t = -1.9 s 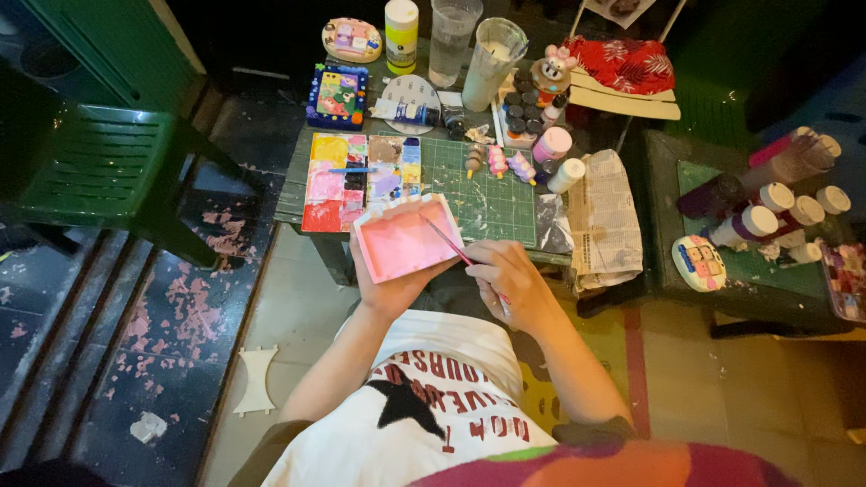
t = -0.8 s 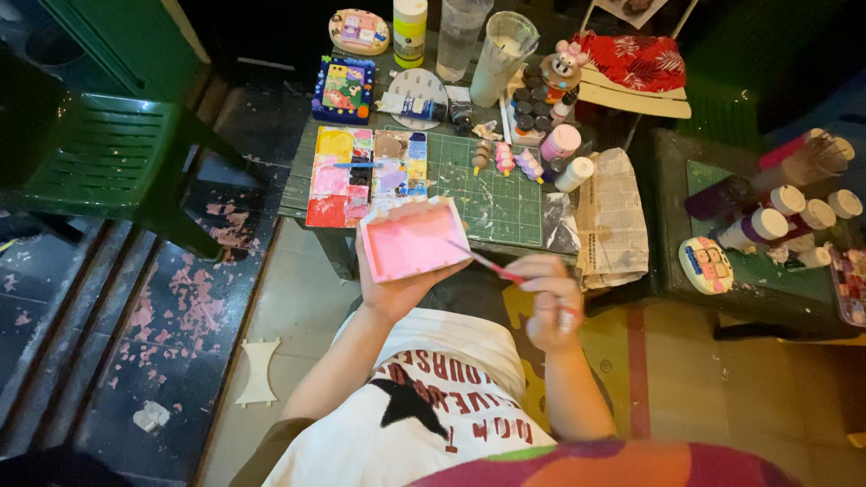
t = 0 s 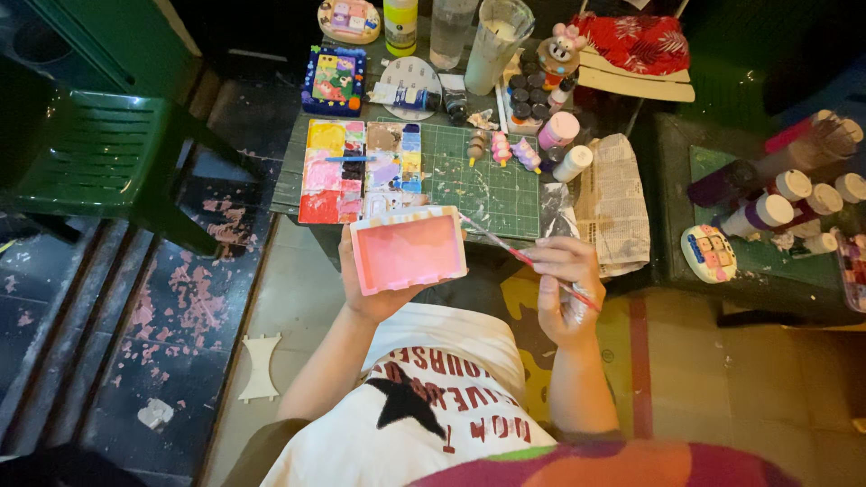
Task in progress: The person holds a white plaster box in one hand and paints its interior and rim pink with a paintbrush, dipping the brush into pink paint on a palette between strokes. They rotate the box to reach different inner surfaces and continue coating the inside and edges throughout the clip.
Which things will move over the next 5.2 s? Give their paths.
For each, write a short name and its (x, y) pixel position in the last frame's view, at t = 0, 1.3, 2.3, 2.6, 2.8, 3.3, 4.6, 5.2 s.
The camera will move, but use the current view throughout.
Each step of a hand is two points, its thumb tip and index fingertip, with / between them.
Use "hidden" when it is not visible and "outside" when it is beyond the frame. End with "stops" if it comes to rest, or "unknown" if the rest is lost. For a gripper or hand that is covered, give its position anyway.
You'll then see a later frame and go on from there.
red-handled paintbrush: (526, 260) (540, 247) (518, 285) (522, 288) (522, 288) (513, 280) (509, 276) (532, 283)
left hand: (344, 223)/(416, 205) (410, 283)/(402, 215) (335, 234)/(409, 213) (337, 237)/(412, 210) (339, 240)/(407, 209) (339, 235)/(411, 202) (341, 227)/(408, 197) (347, 241)/(399, 199)
right hand: (544, 270)/(542, 268) (566, 241)/(562, 242) (528, 286)/(528, 285) (524, 287)/(524, 284) (524, 283)/(524, 281) (520, 283)/(517, 282) (508, 277)/(509, 274) (534, 283)/(539, 282)

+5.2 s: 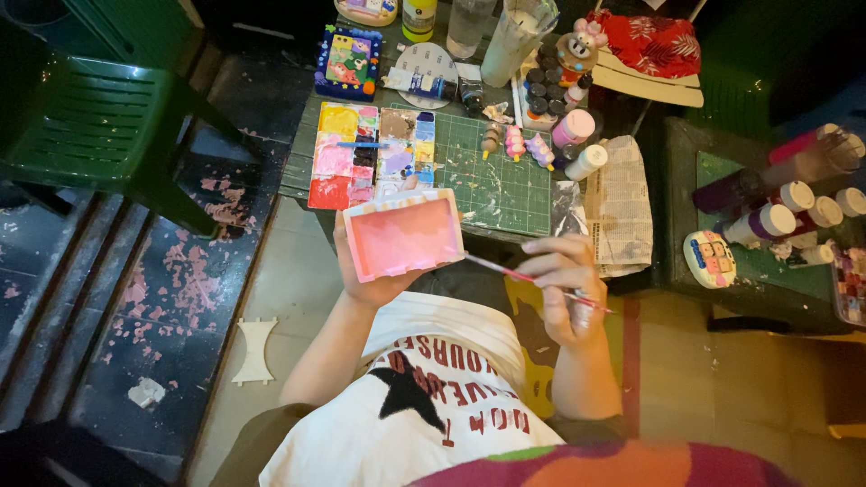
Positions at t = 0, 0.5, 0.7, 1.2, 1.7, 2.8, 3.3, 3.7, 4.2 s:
white plaster box with pink interior: (403, 235) (403, 237) (402, 236) (398, 230) (394, 227) (280, 249) (287, 244) (323, 240) (359, 249)
red-handled paintbrush: (534, 281) (515, 283) (511, 282) (502, 299) (499, 295) (418, 167) (402, 168) (506, 218) (501, 258)
left hand: (349, 229)/(402, 189) (334, 216)/(409, 183) (362, 227)/(405, 187) (367, 230)/(396, 194) (341, 220)/(399, 190) (229, 263)/(257, 219) (230, 257)/(268, 209) (369, 258)/(323, 211) (291, 228)/(353, 209)
right hand: (536, 281)/(542, 280) (522, 280)/(522, 278) (525, 280)/(527, 281) (511, 304)/(515, 303) (506, 301)/(509, 299) (428, 168)/(427, 165) (411, 166)/(408, 160) (519, 219)/(519, 215) (523, 271)/(532, 265)

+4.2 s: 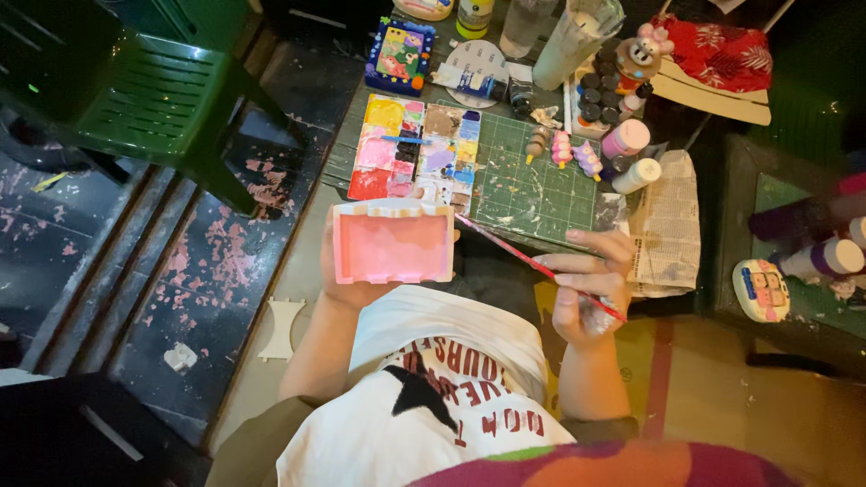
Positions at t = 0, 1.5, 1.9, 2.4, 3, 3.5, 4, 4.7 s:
red-handled paintbrush: (540, 268) (534, 264) (534, 262) (533, 268) (543, 247) (542, 246) (532, 258) (536, 258)
right hand: (562, 284)/(573, 279) (550, 266)/(560, 268) (548, 266)/(557, 268) (549, 279)/(556, 276) (566, 249)/(572, 247) (565, 248)/(571, 246) (550, 261)/(560, 263) (549, 260)/(556, 260)

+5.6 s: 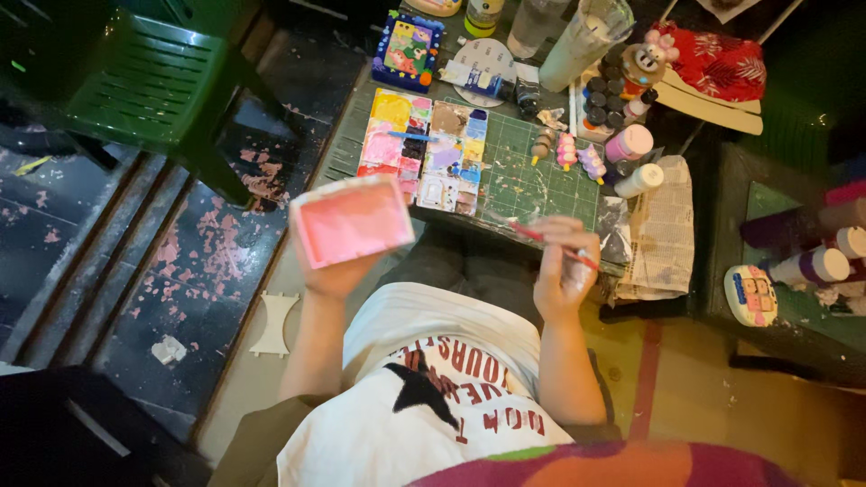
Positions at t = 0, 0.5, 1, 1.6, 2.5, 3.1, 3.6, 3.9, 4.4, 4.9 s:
white plaster box with pink interior: (352, 221) (322, 221) (323, 226) (331, 215) (365, 224) (377, 227) (386, 227) stops
red-handled paintbrush: (541, 238) (458, 177) (430, 163) (448, 156) (497, 262) (498, 253) (485, 253) (480, 252) (477, 248) (475, 240)
left hand: (398, 244)/(355, 195) (262, 230)/(313, 186) (267, 233)/(313, 192) (382, 232)/(327, 188) (412, 250)/(376, 196) (324, 232)/(359, 200) (326, 229)/(383, 204) (331, 231)/(386, 205) stops
right hand: (547, 241)/(552, 240) (467, 179)/(464, 178) (444, 169)/(440, 163) (459, 161)/(456, 155) (516, 271)/(520, 270) (509, 260)/(514, 259) (500, 259)/(500, 261) (492, 259)/(492, 261) (486, 256)/(486, 257) (484, 249)/(484, 249)

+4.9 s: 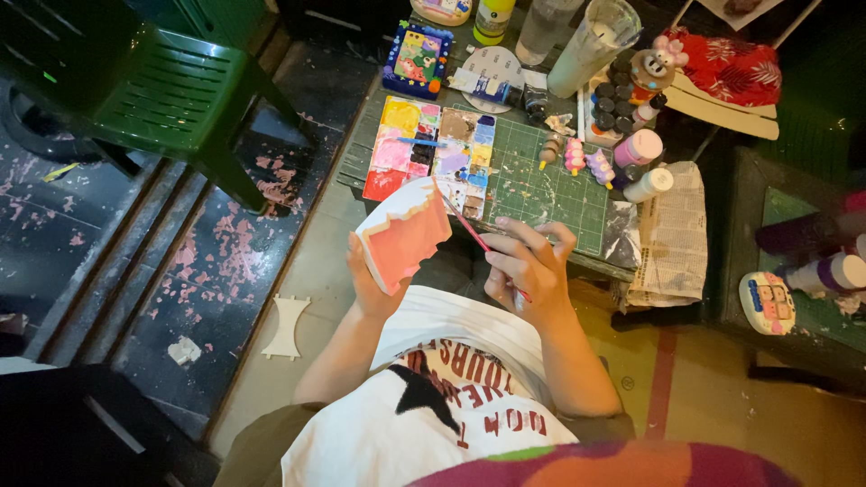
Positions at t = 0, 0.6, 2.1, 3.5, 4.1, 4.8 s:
white plaster box with pink interior: (403, 234) (400, 233) (472, 234) stops
red-handled paintbrush: (486, 248) (494, 260) (559, 279) (582, 290) (590, 299) (600, 295)
left hand: (349, 236)/(401, 214) (342, 234)/(394, 213) (431, 216)/(480, 202) (459, 247)/(449, 195) (489, 269)/(482, 200) (457, 255)/(465, 203)
right hand: (495, 256)/(495, 256) (502, 269)/(505, 266) (565, 293)/(569, 293) (593, 301)/(596, 301) (624, 315)/(620, 314) (632, 303)/(629, 302)

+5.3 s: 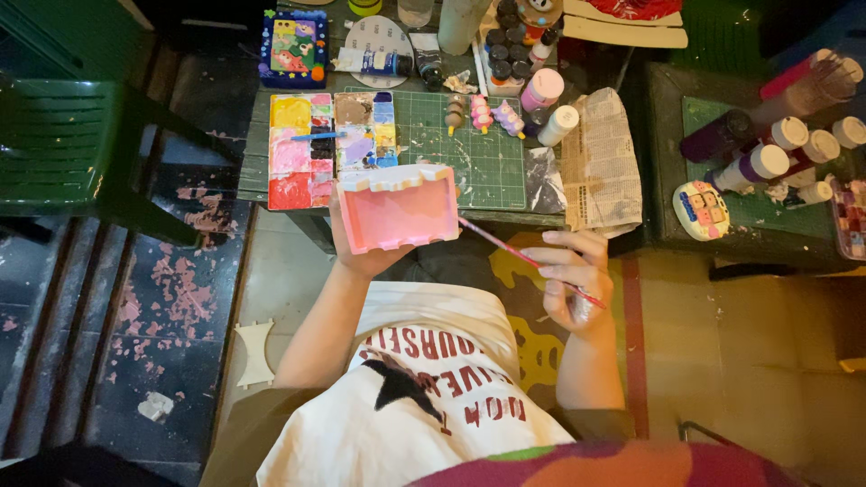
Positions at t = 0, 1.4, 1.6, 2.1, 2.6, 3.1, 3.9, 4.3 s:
white plaster box with pink interior: (399, 208) (340, 194) (276, 206) (269, 218) (303, 196) (337, 200) stops
red-handled paintbrush: (532, 262) (519, 189) (448, 162) (374, 150) (458, 158) (476, 251) (479, 244) (470, 250)
left hand: (393, 225)/(391, 169) (397, 209)/(348, 160) (338, 205)/(271, 178) (263, 235)/(252, 192) (361, 201)/(288, 171) (384, 219)/(330, 167) (392, 224)/(313, 168) (390, 219)/(311, 169)
right hand: (544, 272)/(551, 268) (538, 193)/(535, 190) (460, 164)/(452, 164) (378, 151)/(374, 147) (470, 156)/(458, 159) (499, 268)/(500, 259) (505, 254)/(505, 250) (496, 264)/(498, 257)

